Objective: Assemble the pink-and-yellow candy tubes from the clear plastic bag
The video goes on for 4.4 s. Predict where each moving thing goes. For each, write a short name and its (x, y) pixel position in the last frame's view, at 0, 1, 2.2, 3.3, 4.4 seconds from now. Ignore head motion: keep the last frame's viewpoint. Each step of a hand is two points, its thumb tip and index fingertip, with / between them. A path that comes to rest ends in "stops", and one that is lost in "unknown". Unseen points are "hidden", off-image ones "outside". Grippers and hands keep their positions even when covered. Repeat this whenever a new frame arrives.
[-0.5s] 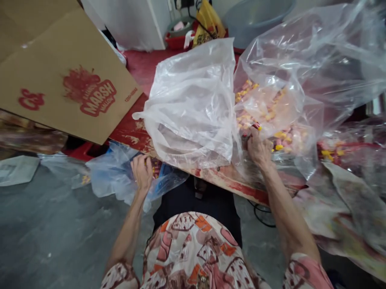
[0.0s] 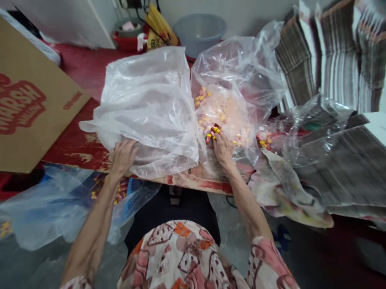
pink-and-yellow candy tube: hidden (211, 146) (169, 152) (167, 162) hidden
left hand: (136, 147)/(137, 142) (191, 150)/(188, 148) (169, 172)/(171, 171) (159, 158)/(158, 155) (188, 167)/(188, 168)
right hand: (216, 138)/(214, 135) (214, 150)/(210, 144) (167, 152)/(166, 152) (169, 159)/(174, 159) (224, 146)/(223, 142)

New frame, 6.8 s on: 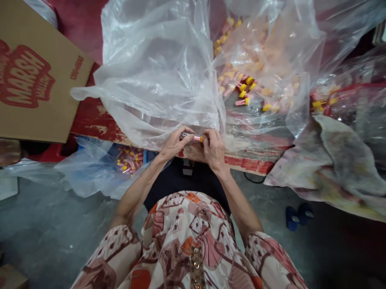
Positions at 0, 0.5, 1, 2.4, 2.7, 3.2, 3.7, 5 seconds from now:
pink-and-yellow candy tube: (242, 102) (240, 99) (235, 115) (190, 154) (192, 154) (140, 168) hidden hidden
pink-and-yellow candy tube: hidden hidden hidden hidden (240, 90) (198, 128) (196, 127) hidden
left hand: (193, 136)/(194, 136) (204, 139)/(204, 140) (184, 136)/(186, 135) (199, 142)/(199, 141) (201, 140)/(200, 139) (134, 156)/(131, 154) (148, 106)/(148, 107) (190, 135)/(190, 137)
right hand: (204, 138)/(198, 137) (243, 102)/(240, 96) (230, 119)/(237, 111) (244, 114)/(236, 110) (241, 95)/(241, 89) (197, 130)/(195, 125) (191, 128)/(193, 128) (238, 92)/(237, 86)

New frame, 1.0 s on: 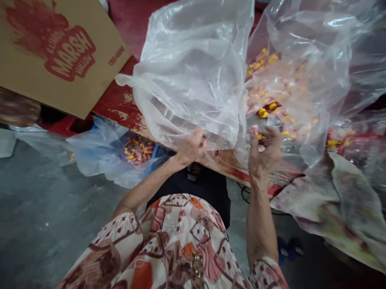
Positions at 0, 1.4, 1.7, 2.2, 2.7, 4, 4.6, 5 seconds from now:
pink-and-yellow candy tube: (257, 132) (203, 158) (205, 158) (150, 160) hidden hidden hidden hidden
pink-and-yellow candy tube: hidden hidden (261, 111) (217, 136) (214, 134) hidden hidden hidden
pink-and-yellow candy tube: hidden hidden hidden hidden hidden hidden (251, 126) (206, 138)
left hand: (201, 139)/(203, 140) (213, 149)/(214, 148) (216, 148)/(215, 146) (148, 147)/(146, 145) (172, 104)/(171, 106) (206, 141)/(206, 143) (176, 118)/(180, 116) (194, 120)/(196, 117)
right hand: (251, 134)/(259, 129) (264, 134)/(257, 128) (262, 116)/(262, 111) (216, 138)/(215, 132) (211, 134)/(211, 135) (260, 113)/(260, 107) (249, 126)/(250, 127) (205, 138)/(202, 138)

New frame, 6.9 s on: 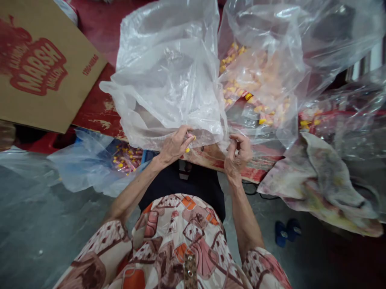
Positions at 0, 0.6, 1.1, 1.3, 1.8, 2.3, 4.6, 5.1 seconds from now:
translucent white plastic bag: (169, 76) (169, 76) (165, 81) (168, 84) (166, 79) (162, 85) stops
pink-and-yellow candy tube: hidden hidden hidden hidden (250, 114) (213, 135) hidden hidden
left hand: (191, 140)/(194, 135) (141, 132)/(144, 132) (180, 88)/(181, 80) (174, 110)/(176, 110) (157, 112)/(153, 107) (205, 127)/(205, 128) unknown
right hand: (232, 140)/(226, 136) (238, 99)/(236, 98) (247, 95)/(248, 97) (231, 106)/(229, 106) (244, 115)/(240, 112) (215, 133)/(217, 129) unknown

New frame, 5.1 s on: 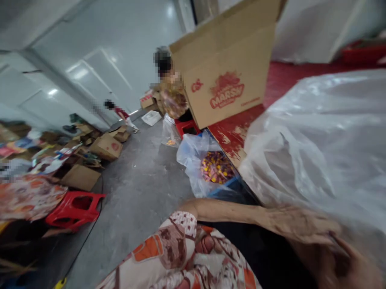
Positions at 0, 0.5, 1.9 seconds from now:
translucent white plastic bag: (323, 149) (323, 149) (374, 150)
pink-and-yellow candy tube: hidden outside (355, 232)
left hand: (324, 235)/(328, 243) (333, 228)/(330, 224) (284, 163)/(287, 163)

